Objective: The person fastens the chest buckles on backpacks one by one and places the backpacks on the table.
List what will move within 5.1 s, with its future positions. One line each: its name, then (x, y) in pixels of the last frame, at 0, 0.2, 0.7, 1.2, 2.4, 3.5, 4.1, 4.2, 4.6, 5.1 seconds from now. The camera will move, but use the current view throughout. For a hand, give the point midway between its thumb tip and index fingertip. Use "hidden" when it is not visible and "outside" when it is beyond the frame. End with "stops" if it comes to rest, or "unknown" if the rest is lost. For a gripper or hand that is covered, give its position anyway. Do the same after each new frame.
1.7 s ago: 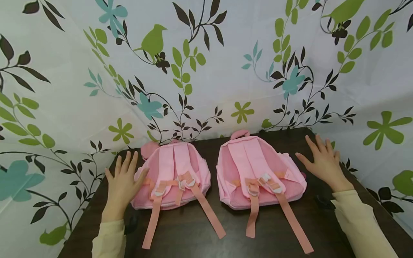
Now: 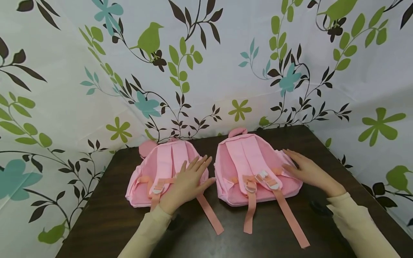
left hand: (212, 171) (226, 175) (253, 184) (263, 190) (262, 188) (247, 161) (249, 166) (249, 166) (250, 168) (251, 169)
right hand: (285, 160) (278, 165) (268, 172) (263, 176) (265, 173) (265, 155) (257, 163) (256, 164) (254, 168) (254, 169)

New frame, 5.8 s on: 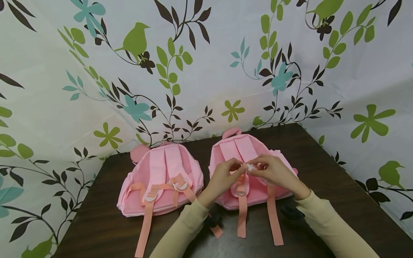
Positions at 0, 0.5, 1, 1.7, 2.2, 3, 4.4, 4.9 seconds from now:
left hand: (246, 170) (246, 171) (247, 172) (247, 175) (233, 168) (167, 168) (172, 193) (166, 188)
right hand: (248, 170) (249, 172) (248, 174) (249, 174) (247, 170) (213, 164) (180, 179) (175, 181)

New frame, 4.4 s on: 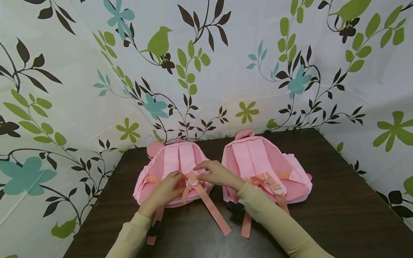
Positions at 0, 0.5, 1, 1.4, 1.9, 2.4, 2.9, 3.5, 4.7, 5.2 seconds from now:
left hand: (184, 188) (179, 183) (169, 167) (167, 158) (169, 159) (172, 160) (173, 162) (174, 164) (180, 166) (181, 166)
right hand: (193, 175) (188, 177) (179, 182) (181, 185) (182, 179) (186, 163) stops

